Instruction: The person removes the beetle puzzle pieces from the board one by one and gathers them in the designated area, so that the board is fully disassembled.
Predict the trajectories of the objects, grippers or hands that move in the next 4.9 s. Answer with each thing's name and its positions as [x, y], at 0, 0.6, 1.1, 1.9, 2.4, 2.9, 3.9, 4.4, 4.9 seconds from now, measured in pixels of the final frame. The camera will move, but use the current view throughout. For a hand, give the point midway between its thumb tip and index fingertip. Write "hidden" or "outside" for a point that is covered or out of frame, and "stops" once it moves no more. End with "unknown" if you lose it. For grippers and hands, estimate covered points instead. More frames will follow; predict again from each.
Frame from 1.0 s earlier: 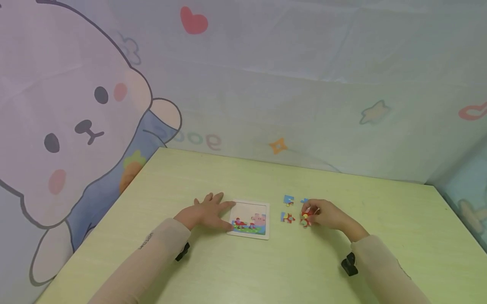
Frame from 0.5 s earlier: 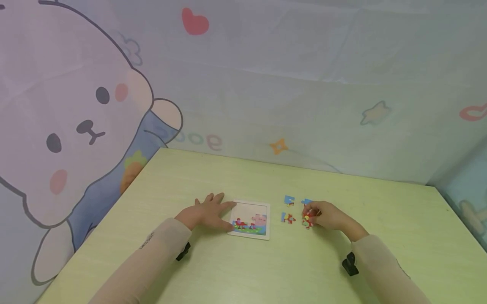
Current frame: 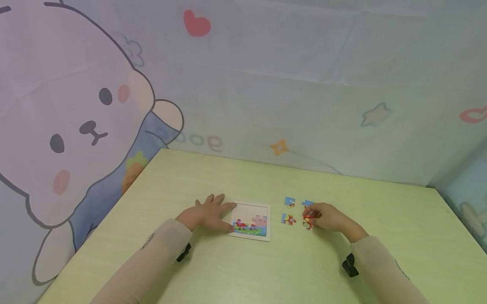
right hand: [301, 215] [292, 203] [268, 203] [256, 216] [256, 216] [255, 215] [257, 215] stops

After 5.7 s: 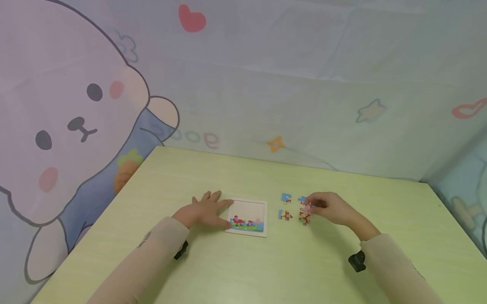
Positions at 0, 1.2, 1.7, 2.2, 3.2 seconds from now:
pink puzzle piece: [306, 209] [323, 220] stops
right hand: [302, 204] [315, 215] [316, 214] [299, 200] [240, 207]

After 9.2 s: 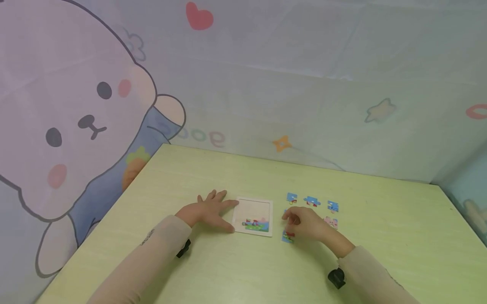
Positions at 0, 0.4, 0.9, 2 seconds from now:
right hand: [280, 220] [261, 213] [249, 217] [247, 218]

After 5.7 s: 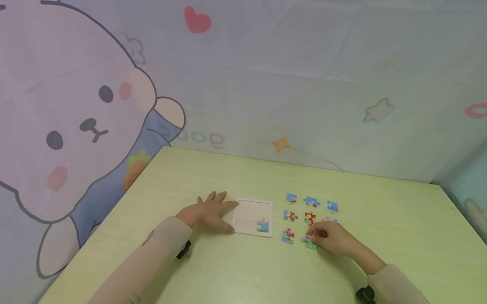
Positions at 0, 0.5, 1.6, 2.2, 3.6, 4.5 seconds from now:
pink, blue and green corner puzzle piece: [263, 226] [263, 226] [263, 226] [262, 225] [262, 225] [302, 227]
right hand: [303, 233] [299, 222] [259, 216] [257, 221] [259, 218] [295, 220]

